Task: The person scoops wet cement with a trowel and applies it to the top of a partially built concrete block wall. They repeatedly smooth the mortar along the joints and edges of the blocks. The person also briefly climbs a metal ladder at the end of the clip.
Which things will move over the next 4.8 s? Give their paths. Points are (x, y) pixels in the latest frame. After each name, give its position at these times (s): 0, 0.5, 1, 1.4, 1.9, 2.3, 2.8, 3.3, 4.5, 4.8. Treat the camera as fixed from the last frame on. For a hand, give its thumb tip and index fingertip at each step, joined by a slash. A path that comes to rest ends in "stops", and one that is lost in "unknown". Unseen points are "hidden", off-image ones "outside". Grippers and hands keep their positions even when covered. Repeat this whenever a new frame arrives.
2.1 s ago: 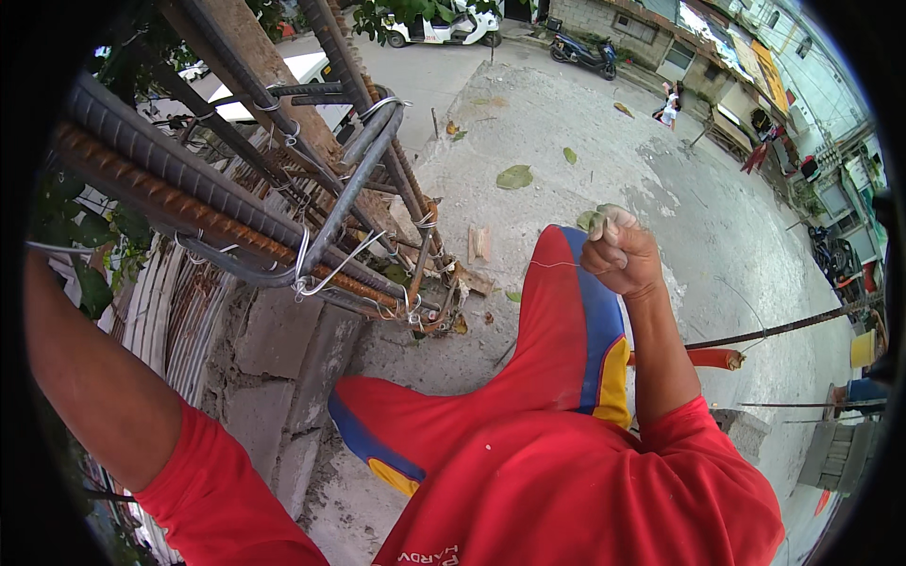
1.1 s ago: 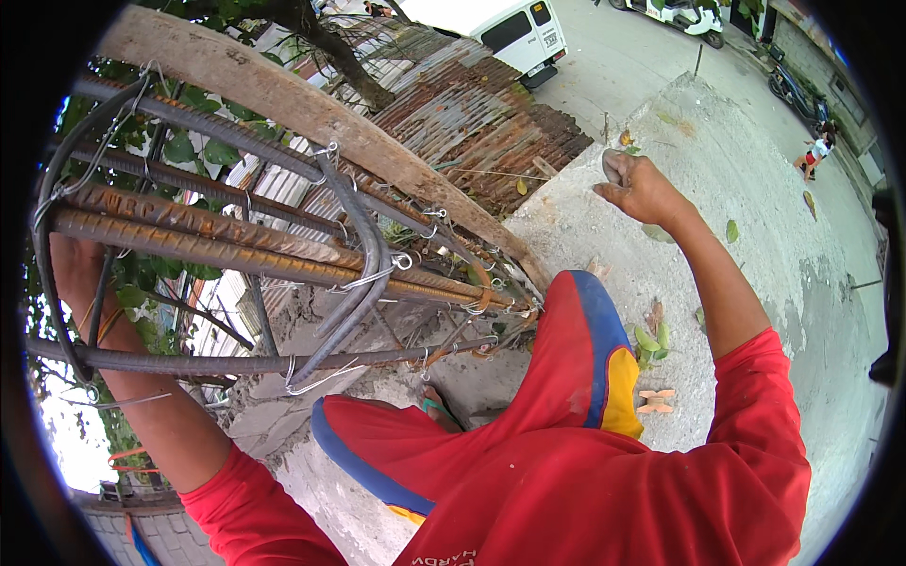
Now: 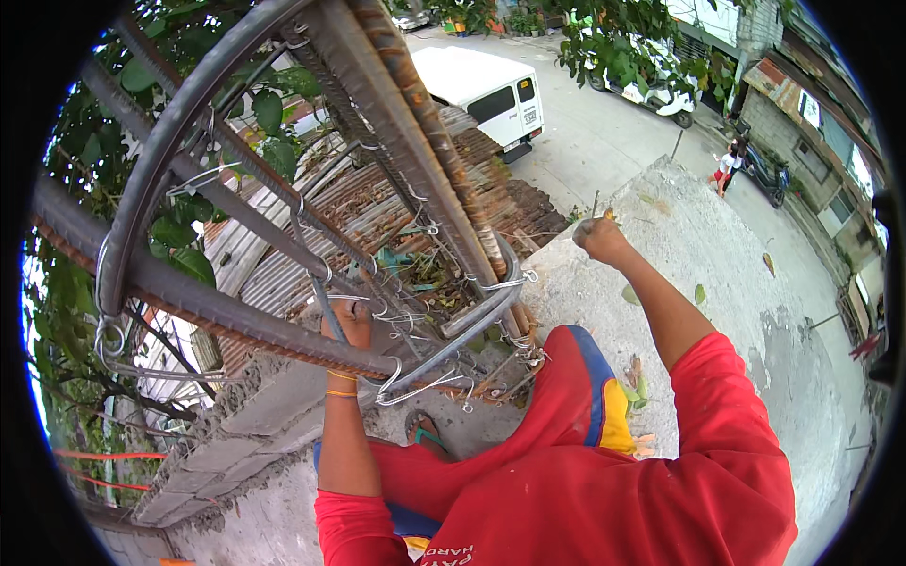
thin metal tie wire: hidden hidden hidden (403, 212) hidden hidden hidden hidden (325, 177) (341, 156)
left hand: (360, 308)/(357, 309) (348, 307)/(343, 312) (354, 238)/(353, 235) (395, 221)/(392, 230) (388, 187)/(384, 183) (371, 187)/(373, 184) (368, 177)/(367, 173) (381, 195)/(375, 172) (283, 218)/(289, 238) (306, 171)/(309, 181)
right hand: (577, 238)/(582, 241) (510, 181)/(504, 183) (468, 148)/(451, 150) (416, 168)/(406, 190) (406, 159)/(388, 183) (406, 161)/(392, 179) (452, 143)/(449, 144) (455, 140)/(459, 144) (492, 123)/(486, 131) (454, 81)/(444, 92)

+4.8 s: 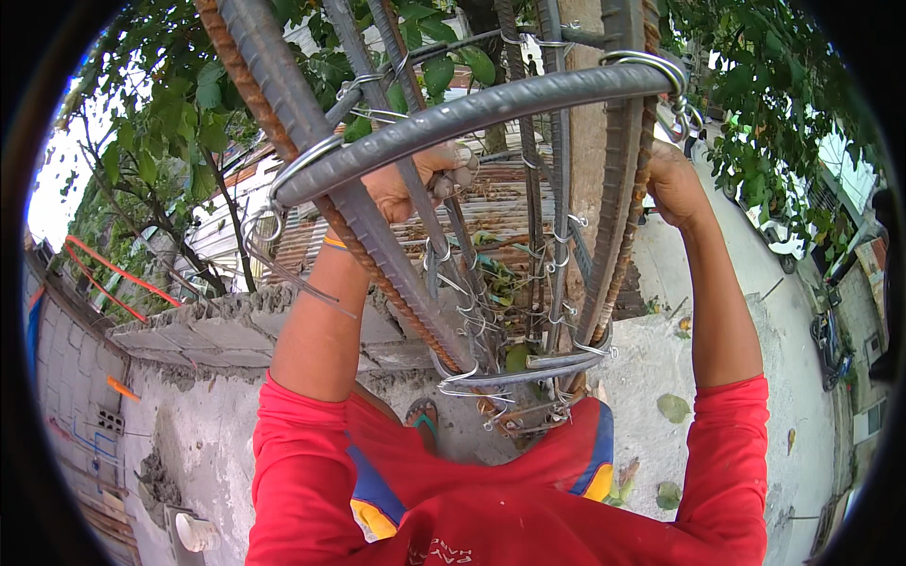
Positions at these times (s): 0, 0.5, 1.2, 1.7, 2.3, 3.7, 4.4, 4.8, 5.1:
thin metal tie wire: (503, 160) (514, 135) (530, 102) (555, 98) hidden (583, 171) (567, 178) stops
left hand: (468, 156)/(465, 166) (518, 112)/(512, 113) (513, 99)/(515, 92) (479, 135)/(489, 131) (398, 211)/(405, 198) (410, 201)/(408, 188) (379, 234)/(370, 207) (365, 243)/(360, 219) (382, 286)/(381, 274)
right hand: (626, 148)/(612, 152) (588, 100)/(562, 101) (568, 88)/(538, 99) (559, 111)/(551, 115) (588, 124)/(597, 130) (606, 193)/(601, 188) (588, 196)/(582, 185) stops

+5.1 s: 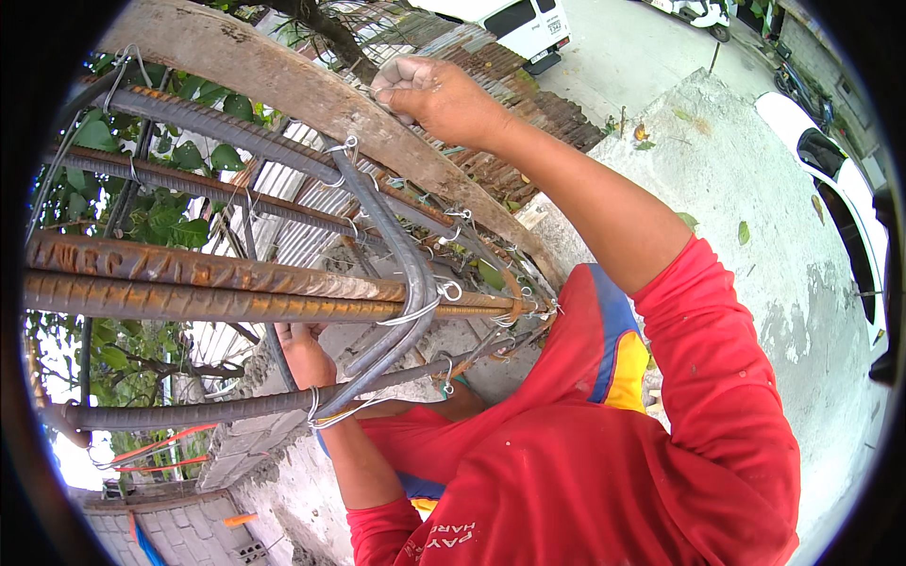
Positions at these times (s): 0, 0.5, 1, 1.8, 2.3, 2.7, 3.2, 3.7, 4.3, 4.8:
thin metal tie wire: (365, 93) (376, 84) (356, 69) (358, 125) hidden hidden hidden hidden hidden (410, 266)
small pale wood piece: (532, 215) (532, 215) (532, 215) (532, 215) (531, 200) (539, 145) hidden hidden hidden hidden
left hand: (297, 313)/(291, 302) (219, 256)/(209, 239) (241, 215)/(243, 225) (222, 251)/(217, 254) (217, 245)/(217, 239) (226, 211)/(237, 211) (249, 198)/(251, 191) (239, 230)/(243, 220) (245, 255)/(238, 240) (404, 285)/(409, 275)
right hand: (376, 99)/(375, 94) (390, 91)/(393, 96) (391, 66)/(381, 70) (536, 221)/(547, 221) (549, 198)/(555, 203) (570, 143)/(576, 140) (504, 136)/(496, 136) (519, 154)/(511, 156) (487, 158)/(480, 162) (466, 161)/(460, 167)

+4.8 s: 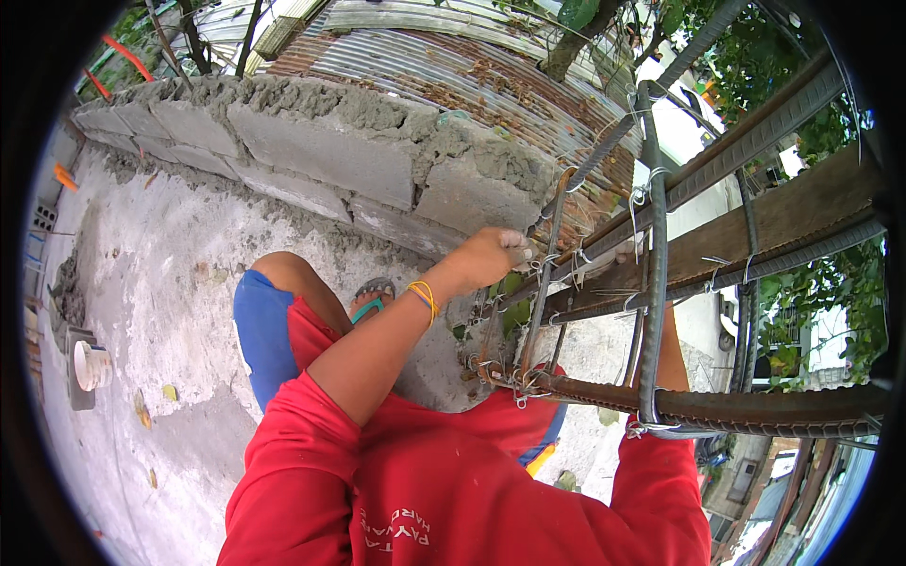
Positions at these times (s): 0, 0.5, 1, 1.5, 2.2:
thin metal tie wire: (545, 255) (518, 237) (489, 219) hidden hidden
left hand: (523, 256)/(530, 254) (551, 265)/(558, 259) (436, 246)/(439, 242) (450, 243)/(446, 238) (627, 87)/(649, 57)
right hand: (634, 254)/(625, 249) (634, 247)/(624, 243) (647, 260)/(625, 253) (658, 245)/(639, 237) (748, 219)/(747, 183)

